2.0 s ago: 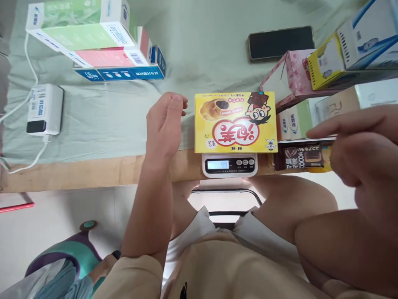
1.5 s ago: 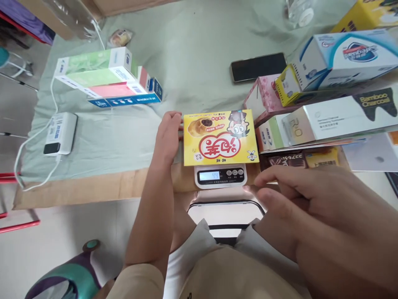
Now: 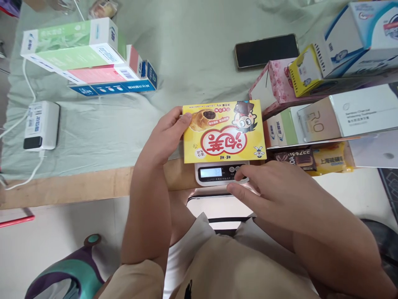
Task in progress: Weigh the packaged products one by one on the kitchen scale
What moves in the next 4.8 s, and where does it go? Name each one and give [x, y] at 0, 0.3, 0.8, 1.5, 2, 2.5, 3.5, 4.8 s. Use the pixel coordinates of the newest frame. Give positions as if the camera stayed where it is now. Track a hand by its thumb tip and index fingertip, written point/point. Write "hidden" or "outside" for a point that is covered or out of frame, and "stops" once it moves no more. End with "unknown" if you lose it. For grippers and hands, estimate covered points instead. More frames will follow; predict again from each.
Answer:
yellow cream puff snack box: [223, 131] [220, 130] [189, 70] [215, 70] [220, 73] [214, 81] stops
light green toothpaste box: [72, 44] [72, 44] [72, 44] [72, 44] [72, 44] [72, 44] [66, 48] [209, 131]
left hand: [193, 112]/[195, 119] [188, 113]/[190, 118] [158, 70]/[158, 81] [183, 47]/[185, 64] [204, 88]/[202, 72] [154, 65]/[161, 74] [71, 103]/[81, 87] [190, 113]/[189, 96]
right hand: [229, 180]/[239, 187] [229, 182]/[238, 183] [231, 176]/[235, 175] [240, 180]/[237, 170] [233, 182]/[230, 170] [226, 184]/[225, 172] [103, 69]/[76, 29] [224, 160]/[230, 145]

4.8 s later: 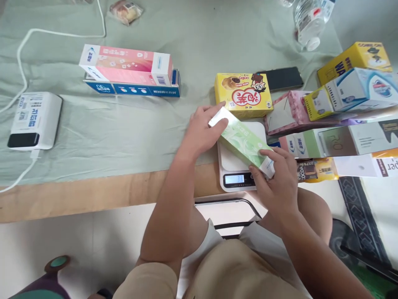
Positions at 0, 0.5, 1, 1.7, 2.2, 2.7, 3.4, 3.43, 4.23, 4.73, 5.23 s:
light green toothpaste box: [243, 141] [244, 142] [244, 142] [236, 136] [234, 56] [244, 77] [248, 78] [248, 78] [252, 80] stops
pink toothpaste box: [126, 65] [126, 65] [126, 65] [126, 65] [126, 65] [126, 65] [124, 68] [123, 69] [205, 102] [234, 140] [235, 142]
left hand: [225, 124]/[228, 110] [208, 100]/[213, 101] [215, 101]/[221, 104] [201, 99]/[205, 107] [161, 95]/[178, 105] [168, 94]/[184, 103] [145, 102]/[158, 108] [144, 103]/[156, 109] [126, 89]/[142, 102] [221, 132]/[218, 124] [203, 113]/[204, 119]

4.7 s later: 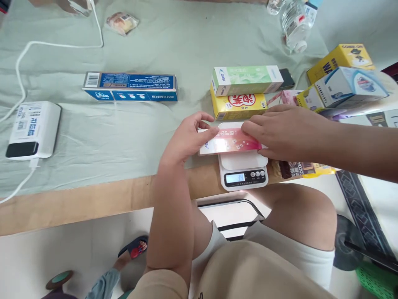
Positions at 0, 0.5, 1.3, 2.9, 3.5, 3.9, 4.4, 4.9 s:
pink toothpaste box: [233, 138] [234, 140] [237, 137] hidden [244, 89] stops
dark blue toothpaste box: [131, 87] [131, 87] [131, 87] [131, 87] [131, 87] [121, 86] [112, 82] [238, 151]
left hand: [220, 131]/[216, 123] [202, 113]/[202, 119] [208, 123]/[204, 130] [208, 94]/[215, 94] [167, 92]/[181, 100] [133, 99]/[153, 109] [101, 114]/[112, 119] [205, 122]/[204, 125]
right hand: [258, 143]/[250, 135] [298, 186]/[281, 157] [286, 197]/[283, 196] unknown

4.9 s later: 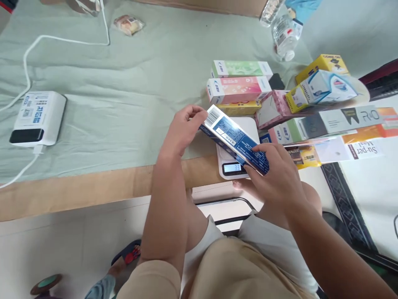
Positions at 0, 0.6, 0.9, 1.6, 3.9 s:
dark blue toothpaste box: [235, 140] [242, 138] [242, 138] [243, 137] [248, 51]
left hand: [206, 112]/[204, 117] [182, 93]/[192, 103] [182, 92]/[195, 103] [213, 110]/[210, 118] [205, 84]/[210, 84]
right hand: [249, 163]/[251, 151] [280, 179]/[285, 176] [289, 182]/[292, 184] [270, 172]/[278, 159] outside/[274, 38]

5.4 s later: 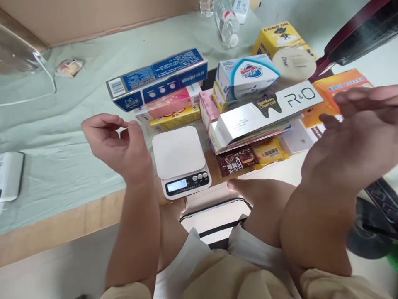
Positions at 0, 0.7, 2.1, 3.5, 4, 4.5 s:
silver R&O charcoal toothpaste box: [266, 112] [270, 109] [167, 171] [119, 157] [125, 159] [125, 159]
light green toothpaste box: [253, 135] [253, 135] [253, 135] [253, 135] [253, 135] [262, 120]
left hand: [135, 117]/[125, 127] [201, 150]/[182, 111] [111, 192]/[97, 160] [118, 174]/[94, 157] [117, 169]/[91, 145] [217, 158]/[220, 139]

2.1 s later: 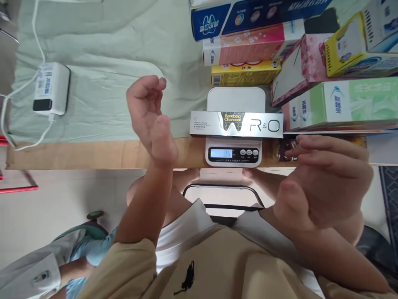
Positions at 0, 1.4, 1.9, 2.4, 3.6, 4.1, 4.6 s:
silver R&O charcoal toothpaste box: [236, 125] [160, 100] [172, 101] stops
light green toothpaste box: [354, 101] [354, 101] [354, 101] [379, 98] [231, 111] [237, 111] [236, 113]
left hand: [171, 127]/[155, 85] [155, 119]/[135, 91] [166, 108]/[148, 64] [318, 126]/[327, 101] [198, 102]/[185, 126] [170, 91]/[173, 106] [227, 134]/[226, 100]
right hand: [273, 180]/[294, 161] [245, 174]/[256, 169] unknown

